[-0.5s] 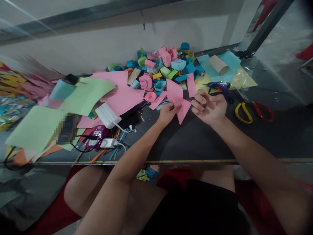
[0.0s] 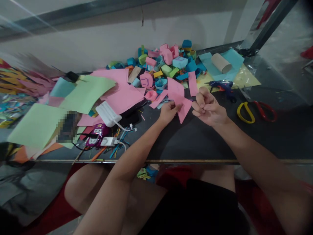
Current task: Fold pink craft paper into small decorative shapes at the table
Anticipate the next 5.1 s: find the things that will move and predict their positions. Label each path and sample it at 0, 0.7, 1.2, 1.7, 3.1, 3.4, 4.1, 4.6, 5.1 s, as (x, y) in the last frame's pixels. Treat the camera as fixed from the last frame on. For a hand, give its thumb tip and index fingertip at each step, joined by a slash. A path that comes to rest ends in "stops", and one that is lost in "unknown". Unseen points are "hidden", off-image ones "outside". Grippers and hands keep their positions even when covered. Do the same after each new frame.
left hand: (184, 103)/(178, 109) (183, 104)/(179, 111) (184, 105)/(178, 111) (182, 103)/(176, 95) (181, 102)/(170, 103) stops
right hand: (202, 108)/(208, 99) (197, 124)/(219, 110) (203, 121)/(221, 109) (185, 106)/(188, 106) (185, 112)/(182, 105) (185, 113)/(184, 106) (186, 111)/(184, 110) (185, 111)/(183, 105) (186, 112)/(184, 108)

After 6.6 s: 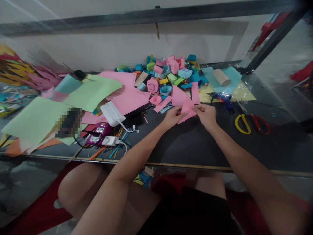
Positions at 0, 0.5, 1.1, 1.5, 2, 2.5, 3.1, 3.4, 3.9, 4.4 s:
pink folded paper sheet: (187, 110) (189, 103) (185, 110) (183, 113) (185, 119) (188, 124) (176, 109) (179, 119) (188, 111) (190, 112)
left hand: (188, 112)/(187, 111) (185, 110)/(182, 117) (184, 108)/(182, 116) unknown
right hand: (190, 106)/(191, 108) (192, 105)/(191, 110) (188, 109)/(190, 115) (188, 110)/(187, 115) (190, 111)/(190, 113) (191, 114)/(192, 114) (194, 110)/(194, 110) (184, 114)/(183, 112) (190, 109)/(190, 110) (194, 113)/(197, 112)

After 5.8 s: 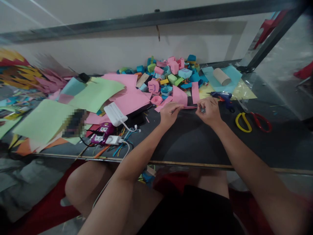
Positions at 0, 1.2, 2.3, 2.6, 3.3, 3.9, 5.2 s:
pink folded paper sheet: (188, 108) (184, 114) (190, 112) (192, 111) (189, 108) (189, 108) (186, 104)
left hand: (182, 106)/(183, 107) (180, 103)/(186, 108) (186, 113)/(189, 112) (186, 111)/(189, 111) (182, 108)/(185, 106) (183, 109)/(186, 108) (184, 110)/(180, 98)
right hand: (200, 108)/(204, 109) (187, 112)/(188, 108) (191, 114)/(192, 113) (194, 112)/(196, 112) (200, 108)/(204, 108) (200, 108)/(202, 108) (195, 102)/(194, 109)

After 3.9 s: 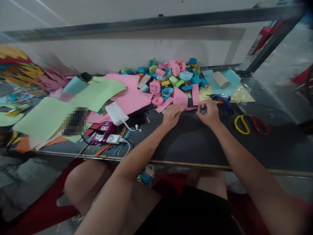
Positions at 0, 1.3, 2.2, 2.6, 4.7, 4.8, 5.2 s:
left hand: (183, 110)/(186, 109) (184, 111)/(181, 100) (185, 113)/(181, 101) (184, 112)/(182, 101) (182, 107)/(183, 108) stops
right hand: (200, 110)/(202, 109) (195, 103)/(194, 110) (198, 101)/(194, 110) (195, 103)/(194, 113) unknown

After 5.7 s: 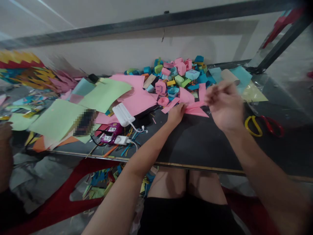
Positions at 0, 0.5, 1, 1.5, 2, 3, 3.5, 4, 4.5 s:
pink folded paper sheet: (195, 109) (193, 108) (196, 110) (199, 117) (195, 111) (189, 108) (195, 106) (195, 109) (194, 123)
left hand: (186, 105)/(185, 106) (186, 105)/(186, 106) (193, 115)/(192, 107) (194, 116)/(194, 113) (189, 105)/(188, 111) (190, 106)/(185, 106) (187, 105)/(184, 108) (188, 110)/(186, 109) (186, 114)/(185, 115)
right hand: (210, 93)/(213, 90) (204, 107)/(210, 103) (217, 98)/(215, 104) (229, 95)/(221, 101) (196, 112)/(198, 110) (193, 114)/(195, 105) (202, 103)/(203, 108) (198, 111)/(199, 108) (208, 106)/(199, 117)

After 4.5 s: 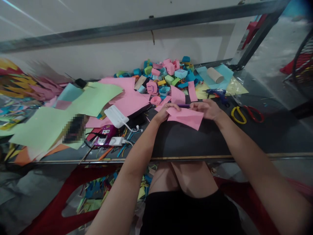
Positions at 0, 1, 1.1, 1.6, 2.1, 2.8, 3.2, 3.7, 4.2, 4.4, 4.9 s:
pink folded paper sheet: (186, 117) (187, 112) (188, 114) (189, 115) (187, 115) (188, 116) (187, 116) (186, 116) (184, 113) (183, 112) (177, 109)
left hand: (178, 109)/(178, 110) (186, 105)/(183, 106) (187, 106)/(185, 106) (186, 106)/(186, 106) (183, 101)/(181, 106) (183, 102)/(181, 108) (182, 102)/(181, 105) (182, 102)/(180, 105) (178, 100)/(177, 106) (175, 99)/(175, 103) (167, 97)/(168, 101)
right hand: (197, 99)/(190, 111) (186, 101)/(187, 105) (187, 102)/(189, 106) (187, 103)/(191, 107) (186, 104)/(190, 107) (190, 101)/(196, 108) (189, 100)/(196, 109) (188, 99)/(193, 108) (184, 106)/(190, 111) (183, 107)/(189, 112) (179, 115)/(185, 118)

